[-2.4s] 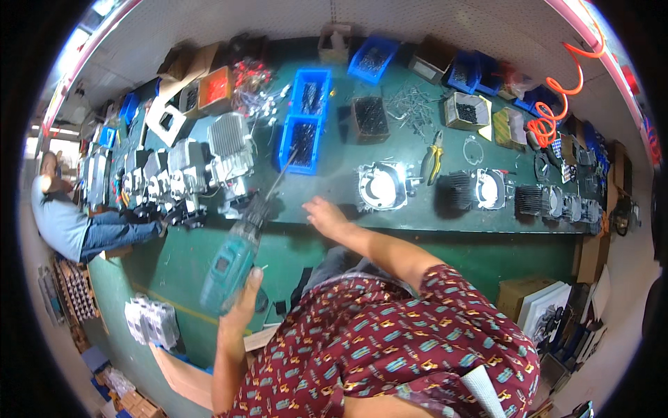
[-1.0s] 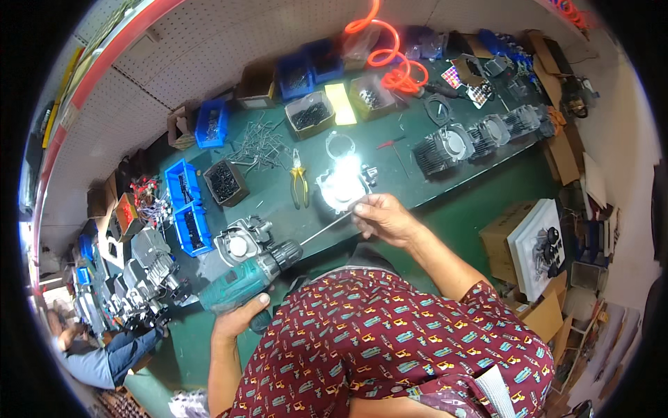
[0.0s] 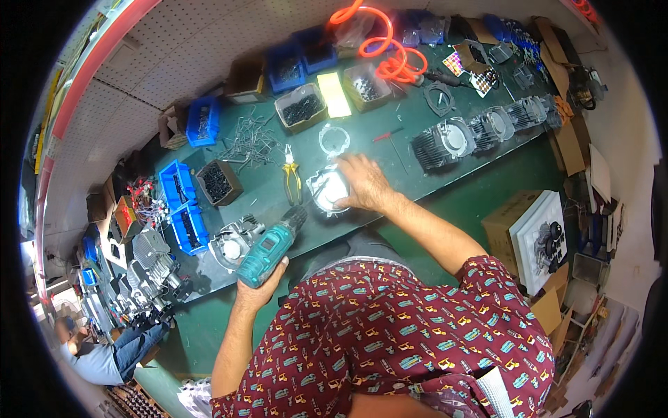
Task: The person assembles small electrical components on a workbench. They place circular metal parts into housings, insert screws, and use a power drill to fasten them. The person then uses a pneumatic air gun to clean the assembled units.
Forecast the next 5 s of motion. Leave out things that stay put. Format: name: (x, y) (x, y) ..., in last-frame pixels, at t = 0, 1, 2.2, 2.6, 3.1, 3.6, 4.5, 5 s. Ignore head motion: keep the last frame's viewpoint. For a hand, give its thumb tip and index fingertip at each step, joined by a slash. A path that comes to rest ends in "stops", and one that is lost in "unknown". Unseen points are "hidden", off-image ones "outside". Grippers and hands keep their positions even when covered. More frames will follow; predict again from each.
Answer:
teal cordless drill: (267, 252) (288, 181) (276, 292) (265, 280) (254, 289) (277, 275) (327, 246) (280, 270)
left hand: (285, 263)/(277, 252) (288, 210)/(282, 194) (301, 293)/(290, 293) (292, 288)/(281, 270) (278, 300)/(268, 282) (296, 289)/(281, 276) (317, 269)/(307, 259) (305, 279)/(291, 273)
right hand: (342, 205)/(338, 159) (335, 206)/(328, 169) (337, 139)/(332, 134) (355, 164)/(346, 161) (356, 189)/(348, 189) (345, 201)/(336, 202) (336, 174)/(328, 166) (342, 180)/(334, 163)

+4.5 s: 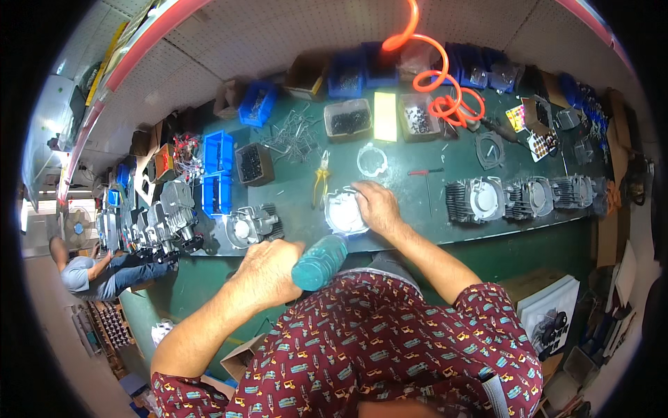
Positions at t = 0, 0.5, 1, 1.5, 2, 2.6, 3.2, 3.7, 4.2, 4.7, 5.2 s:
teal cordless drill: (318, 263) (269, 268) (256, 294) (238, 271) (245, 247) (243, 256) (238, 255) (238, 253) (260, 247) (279, 254) (277, 244)
left hand: (300, 279)/(296, 267) (285, 284)/(278, 274) (269, 307)/(261, 302) (250, 282)/(247, 277) (260, 264)/(258, 251) (258, 274)/(256, 260) (253, 277)/(251, 261) (250, 276)/(250, 258) (268, 269)/(265, 253) (266, 271)/(267, 254) (274, 265)/(271, 251)
right hand: (360, 197)/(356, 186) (363, 205)/(362, 185) (310, 169)/(308, 169) (298, 158)/(299, 151) (354, 181)/(354, 173) (362, 197)/(361, 188) (352, 212)/(349, 203) (344, 213)/(340, 205) (343, 220)/(328, 204) (357, 203)/(358, 185) (353, 203)/(352, 188)

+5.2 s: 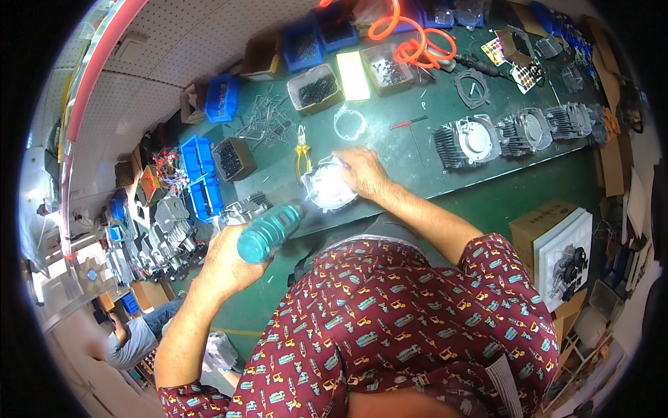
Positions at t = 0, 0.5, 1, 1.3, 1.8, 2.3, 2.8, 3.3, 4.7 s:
teal cordless drill: (268, 232) (261, 248) (264, 280) (266, 275) (273, 260) (261, 265) (279, 252) (312, 211) (301, 293)
left hand: (270, 254)/(265, 240) (284, 264)/(274, 256) (288, 288)/(278, 282) (291, 282)/(281, 276) (300, 269)/(291, 254) (282, 277)/(277, 260) (296, 266)/(291, 252) (308, 235)/(303, 223) (333, 294)/(307, 294)
right hand: (340, 170)/(336, 155) (336, 121)/(334, 114) (324, 97)/(320, 97) (315, 89)/(309, 86) (366, 142)/(363, 136) (368, 166)/(363, 160) (360, 156)/(359, 140) (351, 156)/(346, 149) (311, 112)/(306, 103)

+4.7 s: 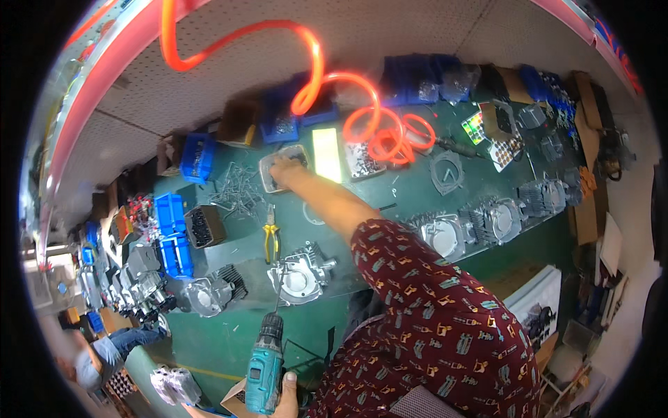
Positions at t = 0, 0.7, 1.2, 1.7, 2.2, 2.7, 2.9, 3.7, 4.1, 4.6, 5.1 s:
teal cordless drill: (264, 371) (234, 351) (269, 334) (352, 326) (386, 327) (384, 310) (394, 309) (438, 239) (449, 281) (391, 327) (374, 339)
handful of small black screws: hidden (279, 172) (371, 238) (458, 240) hidden hidden hidden hidden hidden (468, 230) (463, 239)
left hand: (293, 375)/(269, 370) (262, 358)/(242, 347) (290, 347)/(282, 328) (377, 340)/(366, 324) (416, 337)/(401, 323) (407, 317)/(397, 308) (413, 316)/(405, 305) (451, 267)/(435, 248) (463, 299)/(457, 265) (420, 335)/(407, 317) (402, 346)/(390, 330)
right hand: (280, 186)/(276, 175) (275, 159)/(274, 158) (373, 241)/(366, 234) (459, 233)/(452, 231) (469, 221)/(461, 225) (436, 208)/(430, 202) (432, 218)/(424, 205) (431, 221)/(423, 218) (448, 191)/(443, 194) (469, 219)/(459, 220) (462, 229)/(453, 230)

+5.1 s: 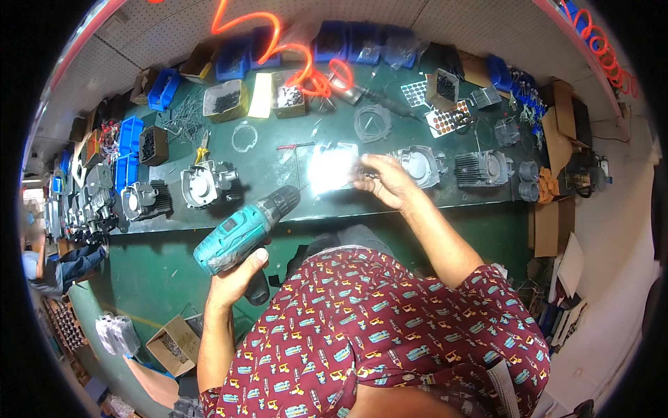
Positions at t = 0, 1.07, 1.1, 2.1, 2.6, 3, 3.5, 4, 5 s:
teal cordless drill: (238, 237) (236, 242) (236, 243) (300, 223) (307, 215) (262, 222) (265, 223) (263, 227) (276, 190)
handful of small black screws: (363, 172) hidden hidden hidden hidden (361, 146) (364, 147) hidden hidden
left hand: (264, 254)/(259, 236) (260, 258)/(256, 241) (260, 259)/(256, 242) (302, 244)/(293, 225) (315, 242)/(302, 231) (295, 243)/(282, 219) (298, 235)/(285, 219) (295, 243)/(283, 226) (285, 215)/(278, 195)
right hand: (362, 161)/(354, 163) (355, 170)/(345, 172) (353, 169)/(344, 171) (334, 153)/(341, 150) (331, 151)/(338, 149) (356, 133)/(350, 134) (357, 133)/(352, 136) (356, 141)/(351, 141) (338, 154)/(342, 150)

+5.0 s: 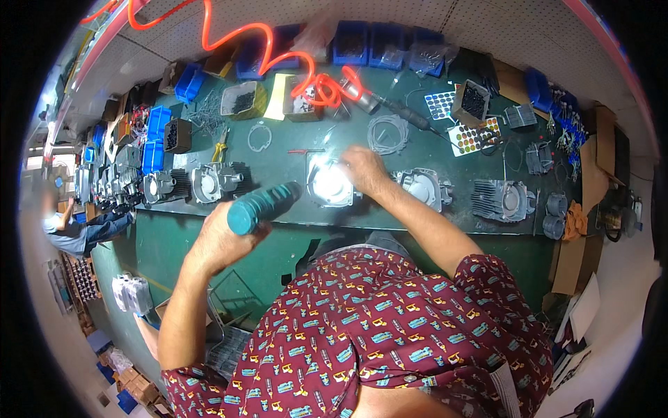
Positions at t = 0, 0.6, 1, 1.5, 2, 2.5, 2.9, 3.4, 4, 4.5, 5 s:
teal cordless drill: (260, 207) (264, 198) (244, 220) (256, 231) (261, 232) (260, 235) (248, 242) (277, 234) (315, 214) (271, 226) (308, 237)
handful of small black screws: hidden hidden (376, 163) (381, 167) (379, 171) (374, 172) hidden hidden hidden (391, 144) (432, 197)
left hand: (265, 232)/(262, 211) (264, 224)/(256, 210) (271, 241)/(265, 222) (281, 248)/(276, 233) (288, 253)/(284, 236) (286, 252)/(285, 238) (272, 259)/(268, 244) (290, 256)/(286, 240) (309, 237)/(299, 224) (289, 252)/(288, 226) (330, 262)/(330, 241)
right hand: (339, 168)/(345, 164) (343, 151)/(343, 151) (373, 145)/(365, 146) (378, 157)/(367, 154) (377, 160)/(368, 157) (373, 158)/(370, 162) (357, 156)/(358, 158) (340, 168)/(344, 163) (334, 168)/(337, 166) (390, 137)/(385, 130) (435, 183)/(431, 185)

